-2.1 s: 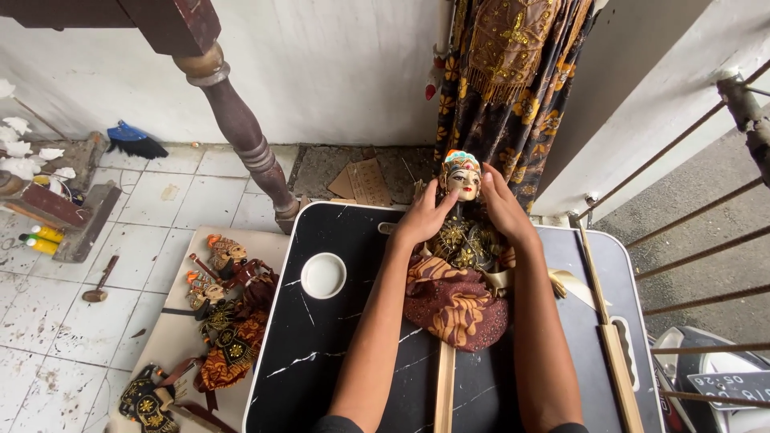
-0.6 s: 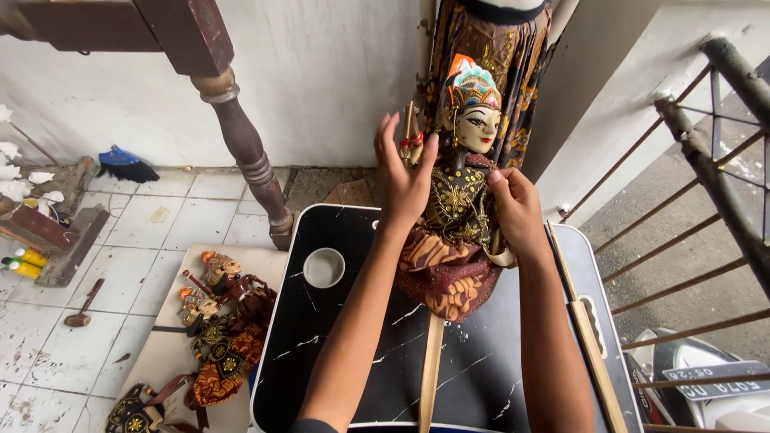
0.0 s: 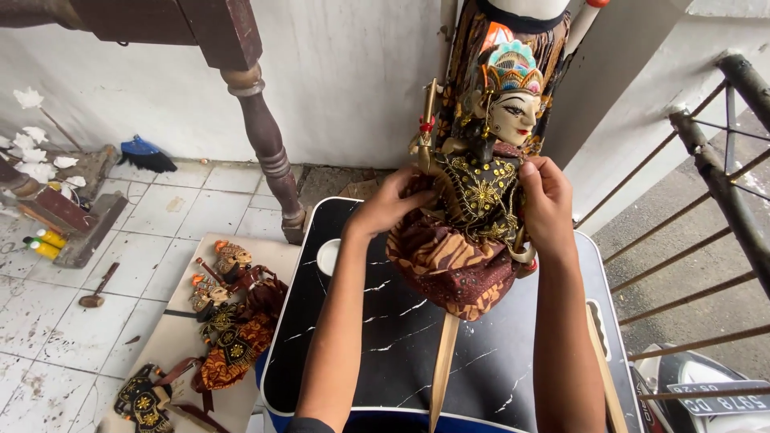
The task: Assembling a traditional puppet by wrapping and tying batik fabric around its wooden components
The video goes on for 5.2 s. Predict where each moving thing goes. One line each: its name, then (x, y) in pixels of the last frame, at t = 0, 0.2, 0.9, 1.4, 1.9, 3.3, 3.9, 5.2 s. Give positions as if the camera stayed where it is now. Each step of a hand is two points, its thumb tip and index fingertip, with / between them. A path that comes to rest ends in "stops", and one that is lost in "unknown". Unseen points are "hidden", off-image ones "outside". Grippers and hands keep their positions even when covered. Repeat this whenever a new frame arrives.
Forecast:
wooden puppet with turquoise crown and maroon batik skirt: (472, 210) (472, 217) (463, 231) (456, 230) (452, 222) (482, 211) (486, 208) (204, 188)
left hand: (438, 186)/(440, 173) (426, 218)/(443, 203) (431, 157)/(420, 148) (405, 148)/(413, 152) (392, 129)/(402, 138) (450, 191)/(437, 170) (411, 212)/(418, 208) (161, 192)/(146, 175)
right hand: (523, 168)/(514, 180) (518, 172)/(512, 182) (500, 181)/(504, 188) (501, 178)/(497, 190) (510, 221)/(504, 217) (539, 154)/(525, 183) (546, 153)/(535, 185) (251, 109)/(256, 145)

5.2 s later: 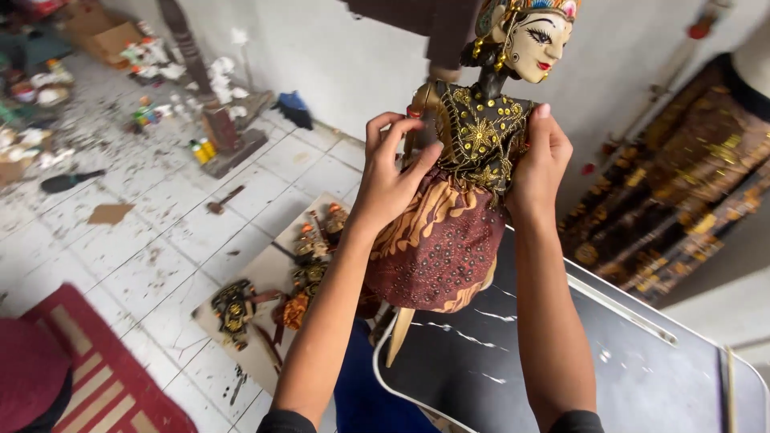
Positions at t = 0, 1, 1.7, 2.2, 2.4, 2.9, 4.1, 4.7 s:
wooden puppet with turquoise crown and maroon batik skirt: (463, 162) (280, 207) (294, 246) (299, 262) (300, 265) (297, 262) (313, 279) (313, 279)
left hand: (440, 153)/(421, 134) (289, 199)/(270, 195) (297, 235)/(282, 243) (303, 248)/(287, 260) (302, 251)/(287, 263) (293, 246)/(287, 245) (415, 158)/(412, 168) (640, 231)/(635, 243)
right hand: (542, 110)/(524, 141) (293, 179)/(297, 180) (305, 234)/(312, 229) (306, 245)/(314, 248) (306, 248)/(314, 250) (301, 240)/(307, 240) (466, 165)/(458, 146) (731, 272)/(724, 239)

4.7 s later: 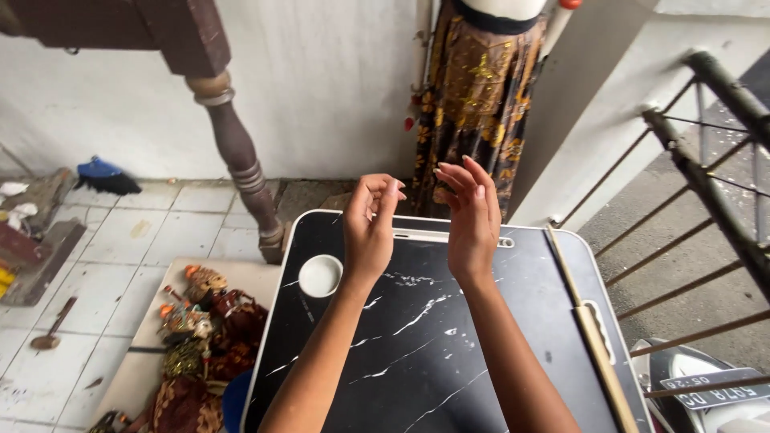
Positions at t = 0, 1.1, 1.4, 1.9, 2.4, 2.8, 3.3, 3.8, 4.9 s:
orange and red batik cloth: hidden outside outside outside outside outside outside outside (449, 224)
left hand: (391, 186)/(396, 198) outside outside outside outside outside outside outside (446, 201)/(417, 151)
right hand: (481, 188)/(468, 159) outside outside outside outside outside outside outside (487, 191)/(484, 170)

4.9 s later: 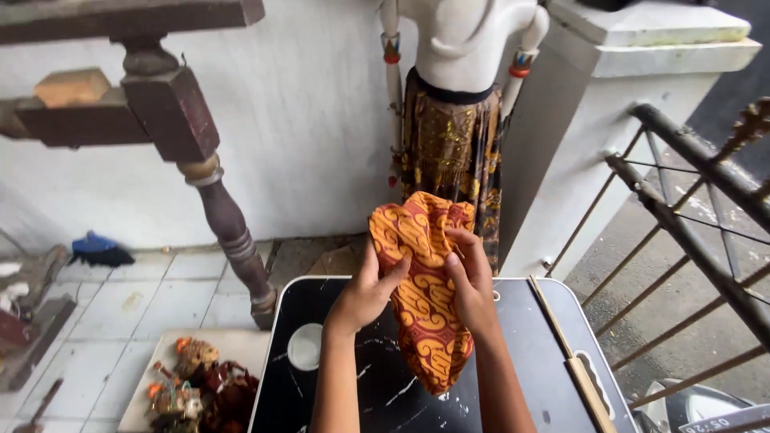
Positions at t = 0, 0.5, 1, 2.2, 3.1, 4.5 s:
orange and red batik cloth: (425, 283) (415, 292) (437, 263) (417, 270) (439, 291) (427, 261)
left hand: (416, 265)/(390, 221) (397, 244)/(382, 228) (404, 252)/(390, 235) (410, 250)/(393, 216) (401, 249)/(351, 210) (378, 240)/(363, 228)
right hand: (453, 252)/(450, 233) (420, 271)/(424, 225) (463, 243)/(472, 227) (427, 314)/(444, 240) (475, 253)/(472, 256) (493, 242)/(488, 228)

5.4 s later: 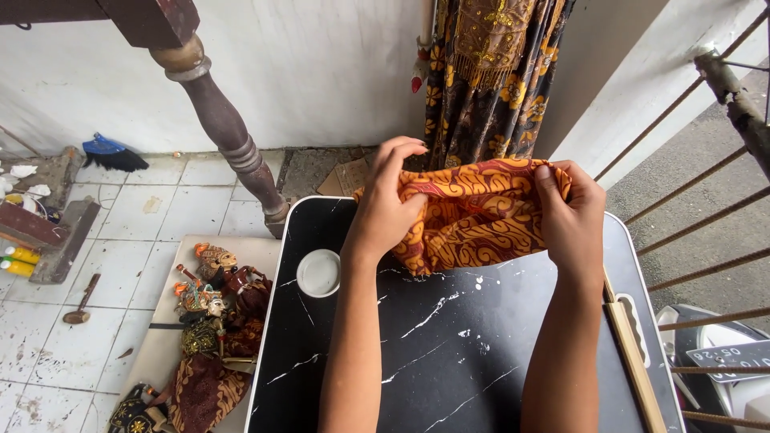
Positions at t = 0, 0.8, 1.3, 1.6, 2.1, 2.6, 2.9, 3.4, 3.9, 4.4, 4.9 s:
orange and red batik cloth: (472, 216) (444, 237) (463, 229) (465, 247) (462, 244) (466, 248) (460, 249) (450, 234) (460, 242) (449, 230) (450, 240)
left hand: (417, 195)/(425, 153) (394, 150)/(406, 162) (420, 163)/(402, 153) (477, 257)/(473, 202) (475, 227)/(454, 180) (444, 197)/(449, 186) (415, 174)/(415, 156) (402, 174)/(391, 154) (462, 210)/(464, 195) (394, 164)/(397, 147) (442, 173)/(438, 154)
right hand: (544, 166)/(535, 177) (470, 265)/(475, 201) (532, 178)/(521, 192) (511, 182)/(502, 175) (505, 186)/(500, 157) (525, 190)/(523, 167) (506, 193)/(509, 166) (515, 184)/(503, 165) (511, 176)/(517, 145) (518, 186)/(513, 180) (499, 193)/(505, 156)

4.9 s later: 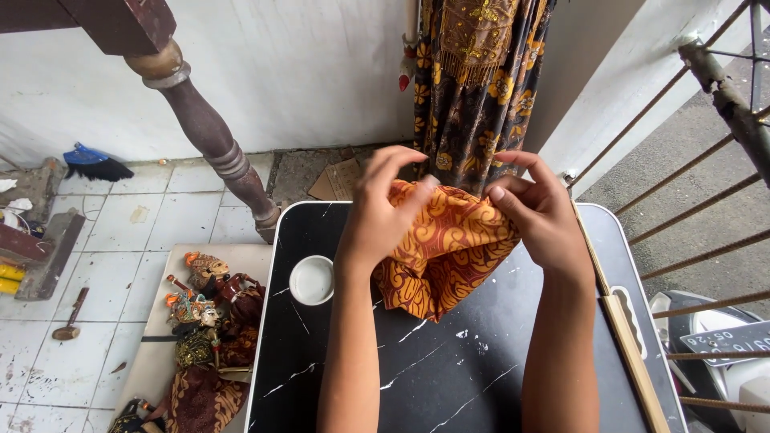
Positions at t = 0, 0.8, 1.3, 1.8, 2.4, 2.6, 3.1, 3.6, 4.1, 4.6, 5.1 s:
orange and red batik cloth: (443, 244) (437, 217) (440, 223) (458, 229) (461, 237) (454, 234) (426, 218) (449, 227) (457, 239) (427, 218) (437, 202)
left hand: (432, 176)/(427, 157) (406, 150)/(429, 176) (371, 148)/(382, 164) (393, 162)/(387, 151) (478, 235)/(477, 195) (448, 196)/(455, 183) (408, 166)/(412, 159) (405, 184)/(415, 175) (473, 226)/(470, 197) (400, 148)/(416, 161) (405, 154)/(421, 156)
right hand: (491, 194)/(495, 156) (490, 189)/(483, 172) (492, 187)/(492, 186) (528, 166)/(512, 162) (531, 169)/(493, 161) (496, 178)/(500, 155) (439, 237)/(461, 189) (509, 183)/(498, 169) (496, 184)/(492, 163) (463, 266)/(458, 266) (464, 196)/(473, 185)

